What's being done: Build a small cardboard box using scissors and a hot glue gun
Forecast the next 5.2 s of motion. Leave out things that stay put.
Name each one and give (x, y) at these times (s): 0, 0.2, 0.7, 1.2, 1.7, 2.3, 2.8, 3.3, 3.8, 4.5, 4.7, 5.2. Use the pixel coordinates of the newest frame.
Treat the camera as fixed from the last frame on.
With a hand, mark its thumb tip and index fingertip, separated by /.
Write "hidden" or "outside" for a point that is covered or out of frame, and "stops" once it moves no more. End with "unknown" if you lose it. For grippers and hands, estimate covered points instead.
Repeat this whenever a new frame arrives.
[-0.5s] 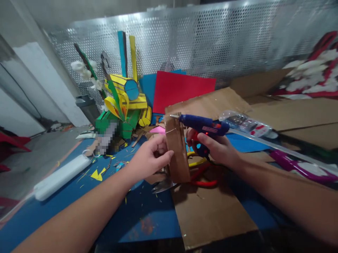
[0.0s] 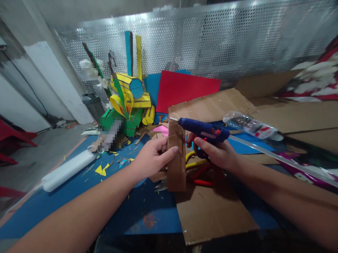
blue hot glue gun: (204, 131) (207, 129) (208, 129) (208, 128) (211, 126) (212, 125) (213, 125) (215, 124) (227, 120) (199, 152) (199, 152) (203, 157)
taped cardboard strip: (176, 153) (176, 153) (176, 152) (176, 151) (175, 151) (175, 150) (175, 149) (174, 148) (164, 138) (161, 139) stops
left hand: (180, 147)/(174, 154) (180, 149)/(171, 155) (179, 150)/(171, 155) (179, 148)/(172, 154) (178, 147)/(175, 151) (176, 144)/(170, 151) (174, 143)/(168, 151) (176, 143)/(172, 147) (164, 128)/(164, 132) (158, 128)/(160, 133) (158, 129)/(160, 134) (162, 130)/(159, 137)
right hand: (192, 138)/(190, 142) (195, 136)/(193, 143) (197, 136)/(197, 144) (198, 135)/(197, 143) (198, 133)/(198, 141) (199, 133)/(198, 138) (199, 132)/(199, 137) (200, 132)/(198, 137) (212, 130)/(203, 134) (194, 163)/(196, 164) (194, 163)/(195, 164) (195, 171)/(198, 170)

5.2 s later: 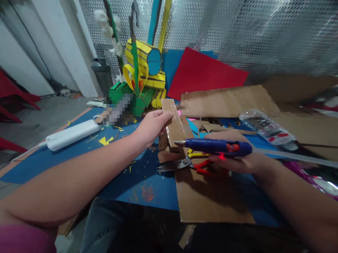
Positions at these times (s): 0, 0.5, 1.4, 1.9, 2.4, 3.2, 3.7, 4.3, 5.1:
blue hot glue gun: (218, 147) (217, 157) (213, 157) (215, 152) (223, 133) (221, 125) (222, 125) (224, 125) (208, 137)
taped cardboard strip: (174, 124) (171, 121) (169, 118) (165, 112) (164, 103) (155, 89) (156, 101) (160, 118) (164, 106)
left hand: (176, 112)/(171, 119) (171, 112)/(170, 117) (167, 107)/(163, 115) (166, 97)/(160, 110) (162, 91)/(157, 104) (157, 88)/(155, 92) (168, 104)/(163, 107) (177, 115)/(168, 114) (167, 93)/(158, 107)
right hand: (206, 159)/(208, 159) (203, 163)/(200, 156) (205, 160)/(202, 151) (207, 157)/(208, 151) (203, 143)/(205, 144) (216, 121)/(210, 138) (217, 118)/(217, 135) (220, 117)/(220, 135) (204, 139)/(201, 135)

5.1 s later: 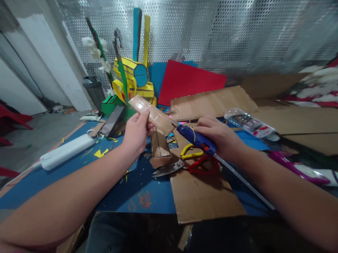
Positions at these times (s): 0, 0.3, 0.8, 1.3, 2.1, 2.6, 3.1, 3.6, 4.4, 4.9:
blue hot glue gun: (196, 138) (202, 128) (212, 123) (217, 122) (217, 122) (214, 126) (212, 130) (213, 123) (252, 142) (261, 150)
taped cardboard strip: (152, 115) (150, 111) (150, 109) (150, 109) (150, 109) (149, 107) (148, 107) (149, 108) (165, 115) (182, 136)
left hand: (153, 103)/(147, 117) (149, 100)/(145, 112) (152, 105)/(147, 113) (151, 105)/(146, 113) (151, 104)/(145, 112) (150, 102)/(144, 112) (150, 101)/(143, 112) (150, 101)/(143, 111) (167, 112)/(160, 122) (186, 135)/(172, 141)
right hand: (193, 141)/(190, 138) (199, 132)/(195, 128) (198, 131)/(198, 131) (202, 129)/(201, 132) (201, 128)/(202, 133) (198, 134)/(203, 136) (195, 139)/(200, 136) (197, 131)/(201, 131) (233, 132)/(233, 129) (187, 129)/(170, 128)

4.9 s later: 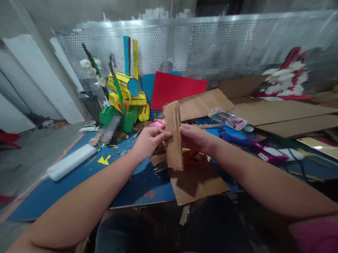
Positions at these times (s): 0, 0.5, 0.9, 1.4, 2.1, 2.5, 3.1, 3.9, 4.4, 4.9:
taped cardboard strip: (174, 136) (181, 135) (176, 139) (180, 134) (176, 126) (173, 127) (173, 127) (175, 131) (175, 131) (162, 128)
small partly built cardboard box: (159, 155) (160, 150) (160, 147) (159, 147) (158, 127) (158, 128) (159, 128) (165, 134) (164, 135) (159, 135)
right hand: (176, 129)/(164, 130) (177, 123)/(169, 130) (174, 126)/(165, 133) (177, 123)/(168, 131) (175, 132)/(170, 121) (174, 134)/(169, 122) (175, 136)/(170, 122) (174, 136)/(169, 126) (173, 136)/(168, 126) (180, 126)/(166, 126)

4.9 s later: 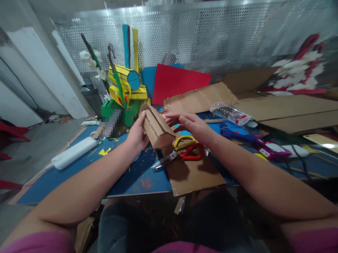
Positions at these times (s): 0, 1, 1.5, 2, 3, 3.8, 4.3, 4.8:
taped cardboard strip: (161, 121) (159, 125) (159, 126) (159, 126) (160, 127) (160, 128) (162, 126) (176, 112)
small partly built cardboard box: (158, 128) (156, 133) (156, 133) (157, 134) (157, 135) (157, 136) (158, 131) (164, 116)
left hand: (146, 111)/(155, 113) (149, 118)/(162, 117) (150, 119)/(161, 118) (151, 119)/(162, 117) (153, 120)/(165, 120) (152, 121)/(166, 122) (147, 111)/(153, 110) (168, 130)/(159, 106)
right hand: (178, 118)/(165, 119) (167, 145)/(158, 128) (166, 145)/(158, 130) (166, 146)/(159, 131) (166, 148)/(159, 132) (166, 148)/(160, 134) (176, 137)/(167, 126) (175, 128)/(176, 112)

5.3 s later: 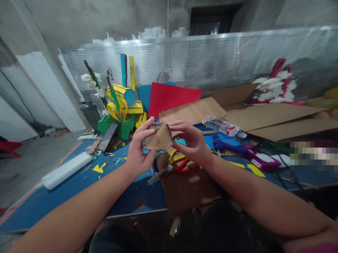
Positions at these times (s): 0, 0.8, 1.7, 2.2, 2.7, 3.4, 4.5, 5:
taped cardboard strip: (169, 133) (168, 134) (157, 135) (152, 130) (150, 122) (157, 125) (159, 127) (158, 129)
small partly built cardboard box: (158, 138) (158, 139) (155, 143) (153, 139) (150, 130) (156, 133) (154, 135) (151, 139)
left hand: (161, 144)/(153, 132) (161, 147)/(154, 133) (143, 131)/(155, 132) (137, 131)/(145, 128) (133, 122)/(130, 118) (150, 149)/(135, 124) (151, 145)/(136, 125) (158, 149)/(149, 122)
right hand: (169, 144)/(167, 131) (168, 145)/(165, 130) (162, 151)/(159, 135) (156, 158)/(158, 131) (167, 143)/(172, 120) (169, 140)/(173, 124) (167, 144)/(170, 127) (167, 143)/(163, 126)

